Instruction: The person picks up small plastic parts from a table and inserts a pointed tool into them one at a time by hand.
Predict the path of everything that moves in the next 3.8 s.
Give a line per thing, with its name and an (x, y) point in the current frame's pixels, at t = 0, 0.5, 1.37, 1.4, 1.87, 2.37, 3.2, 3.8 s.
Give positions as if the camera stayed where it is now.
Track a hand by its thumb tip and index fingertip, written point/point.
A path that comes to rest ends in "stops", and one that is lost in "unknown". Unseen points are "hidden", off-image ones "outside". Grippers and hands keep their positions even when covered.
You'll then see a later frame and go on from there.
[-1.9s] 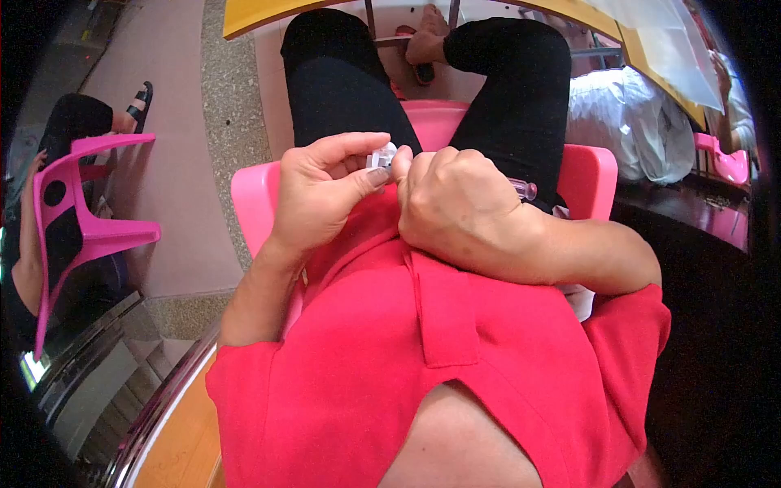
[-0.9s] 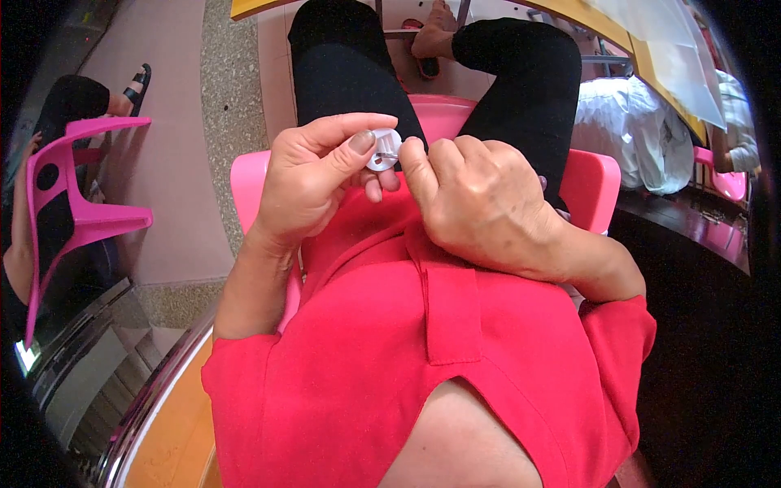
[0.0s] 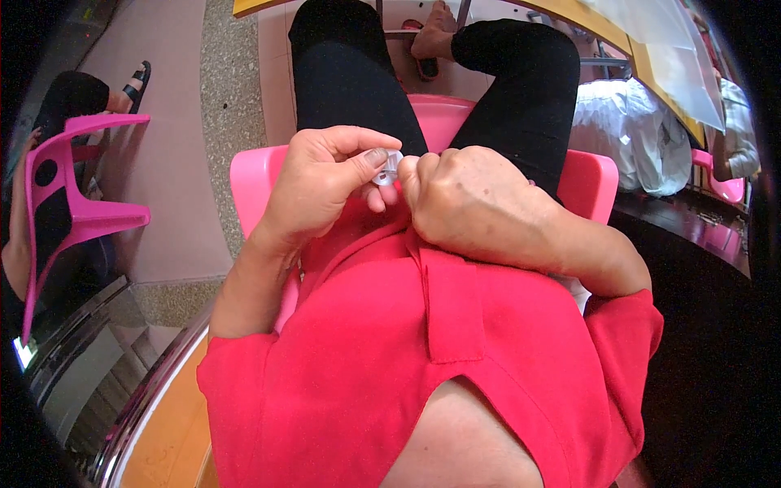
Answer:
pointed metal hand tool: (395, 173) (397, 154) (392, 163) (393, 164) (389, 139) (449, 106) (454, 96) (465, 41)
small round white plastic part: (387, 167) (374, 148) (384, 159) (385, 161) (374, 130) outside hidden hidden
left hand: (382, 155)/(399, 147) (356, 132)/(384, 122) (381, 148)/(397, 140) (381, 148)/(397, 141) (357, 125)/(377, 108) outside outside (435, 83)/(449, 34)
right hand: (425, 197)/(430, 179) (438, 180)/(427, 152) (427, 177)/(433, 164) (427, 177)/(432, 165) (433, 161)/(420, 139) (472, 129)/(469, 123) (478, 120)/(476, 114) (465, 61)/(451, 65)

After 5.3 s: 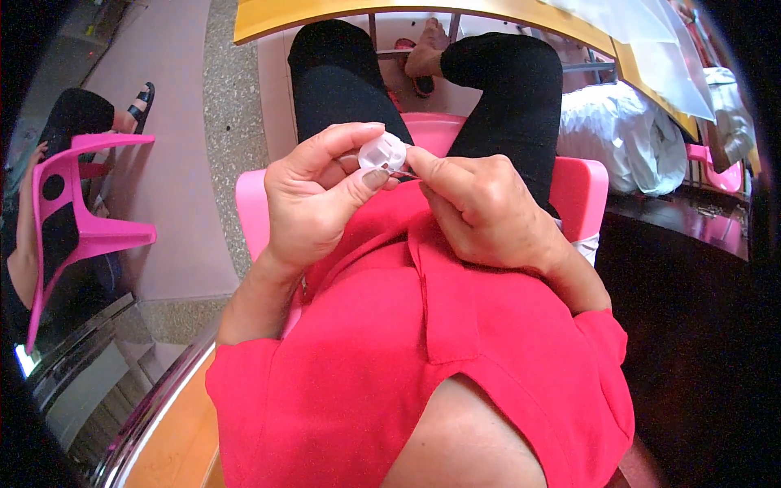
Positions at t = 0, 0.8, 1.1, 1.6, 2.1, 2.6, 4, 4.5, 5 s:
pointed metal hand tool: (408, 174) (398, 150) (403, 148) (401, 152) (403, 166) (409, 157) (407, 156) (406, 161) (398, 150)
small round white plastic part: (382, 155) (380, 150) (385, 146) (387, 153) (393, 167) (396, 158) (397, 155) (397, 163) (383, 142)
left hand: (383, 174)/(381, 130) (375, 165)/(376, 129) (361, 146)/(377, 121) (364, 153)/(380, 130) (385, 168)/(394, 147) (375, 156)/(390, 137) (386, 164)/(392, 138) (387, 169)/(392, 137) (373, 154)/(375, 120)
right hand: (432, 196)/(411, 155) (428, 176)/(406, 168) (440, 179)/(417, 140) (437, 187)/(418, 149) (430, 193)/(429, 171) (441, 192)/(438, 164) (435, 191)/(429, 169) (435, 190)/(429, 167) (421, 177)/(415, 168)

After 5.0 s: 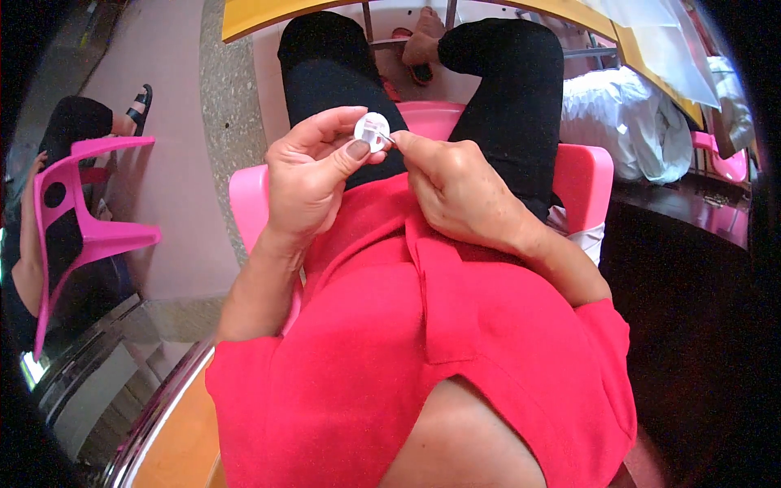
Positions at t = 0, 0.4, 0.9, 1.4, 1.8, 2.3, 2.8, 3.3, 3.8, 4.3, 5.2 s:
pointed metal hand tool: (389, 140) (390, 139) (386, 144) (398, 145) (409, 146) (398, 162) (397, 175) (404, 175) (415, 153) (405, 159) (402, 164)
small round white plastic part: (372, 132) (375, 132) (375, 134) (394, 159) (381, 145) (389, 155) (392, 167) (397, 167) (390, 155) (396, 153) (397, 160)
left hand: (362, 145)/(364, 110) (368, 147)/(366, 113) (370, 149)/(368, 119) (396, 167)/(404, 150) (361, 140)/(380, 123) (373, 149)/(390, 133) (383, 156)/(396, 152) (388, 155)/(401, 150) (367, 142)/(391, 133) (381, 145)/(397, 134) (386, 149)/(398, 144)
right hand: (414, 167)/(408, 157) (411, 172)/(402, 149) (406, 176)/(407, 155) (423, 186)/(423, 161) (448, 176)/(437, 149) (433, 186)/(426, 155) (431, 192)/(438, 179) (434, 194)/(435, 178) (450, 179)/(450, 161) (440, 178)/(437, 149) (429, 175)/(433, 161)

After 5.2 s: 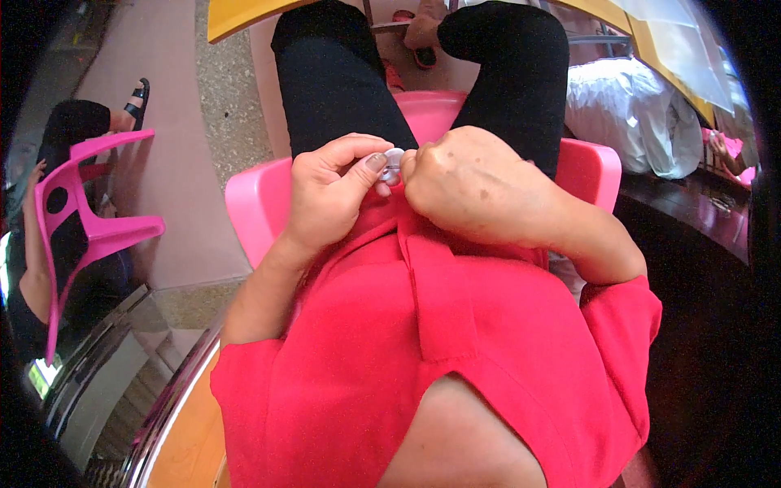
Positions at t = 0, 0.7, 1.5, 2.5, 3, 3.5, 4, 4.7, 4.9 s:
pointed metal hand tool: (398, 171) (449, 83) hidden (460, 12) outside outside (477, 6) stops
small round white plastic part: (392, 166) (438, 73) (457, 43) hidden hidden hidden hidden hidden hidden
left hand: (381, 155)/(393, 149) (419, 61)/(435, 59) (446, 30)/(455, 33) outside outside outside outside outside outside
right hand: (425, 182)/(430, 167) (486, 111)/(482, 88) (495, 72)/(492, 58) (494, 38)/(484, 17) outside outside (498, 32)/outside (503, 29)/outside (498, 20)/outside

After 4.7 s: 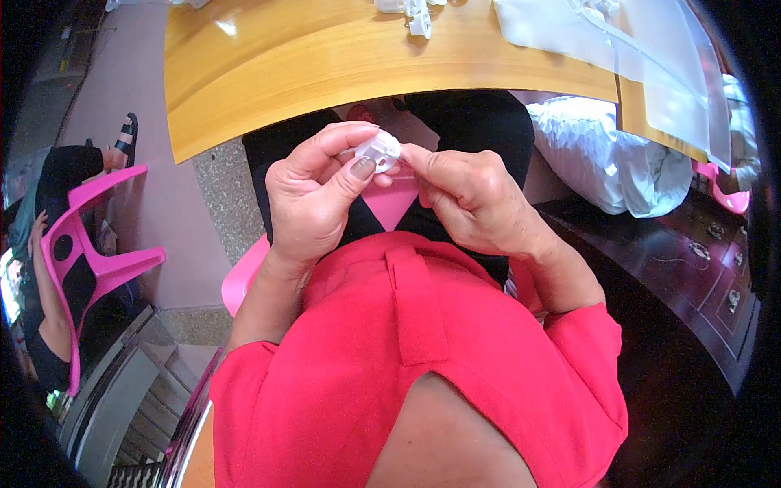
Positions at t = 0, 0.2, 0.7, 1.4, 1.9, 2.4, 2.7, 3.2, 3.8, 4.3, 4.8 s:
pointed metal hand tool: (408, 171) (406, 170) (403, 158) (399, 154) (397, 167) (403, 171) (410, 167) (409, 172) (403, 164) (400, 162) (397, 164)
small round white plastic part: (379, 150) (377, 152) (377, 148) (386, 155) (390, 170) (397, 172) (406, 169) (408, 174) (391, 159) (383, 155) (383, 156)
left hand: (369, 164)/(374, 130) (369, 165)/(373, 132) (355, 150)/(369, 126) (367, 157)/(378, 134) (378, 172)/(386, 152) (378, 170)/(394, 153) (379, 167)/(395, 148) (392, 177)/(400, 156) (375, 162)/(384, 136) stops
right hand: (433, 185)/(395, 144) (426, 182)/(397, 159) (421, 177)/(396, 151) (436, 185)/(412, 147) (432, 197)/(421, 171) (440, 207)/(434, 185) (427, 199)/(440, 181) (430, 201)/(437, 190) (420, 190)/(422, 189) (421, 179)/(401, 173) (422, 188)/(402, 174)

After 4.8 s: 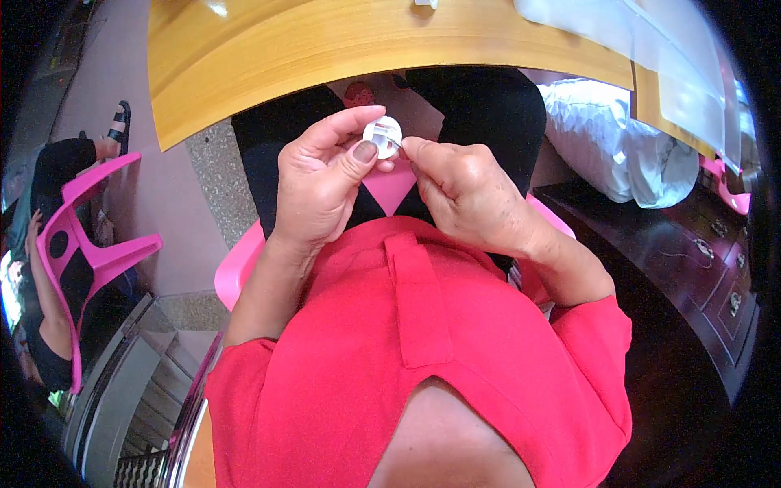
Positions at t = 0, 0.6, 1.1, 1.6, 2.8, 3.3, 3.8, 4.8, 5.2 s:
pointed metal hand tool: (398, 145) (397, 156) (515, 202) (397, 159) (397, 145) (394, 161) (393, 176) (405, 153) (403, 161)
small round white plastic part: (382, 137) (391, 147) (395, 154) (382, 137) (368, 141) (379, 154) (388, 169) (394, 147) (397, 154)
left hand: (375, 146)/(379, 109) (388, 153)/(393, 129) (394, 156)/(399, 136) (369, 151)/(378, 116) (344, 128)/(369, 118) (364, 134)/(382, 133) (382, 148)/(392, 153) (389, 150)/(400, 134) (392, 175)/(401, 130)
right hand: (425, 172)/(404, 156) (425, 181)/(422, 160) (425, 183)/(433, 176) (414, 172)/(391, 175) (418, 164)/(393, 150) (432, 180)/(417, 157) (423, 202)/(426, 186) (440, 188)/(437, 171) (431, 188)/(433, 176)

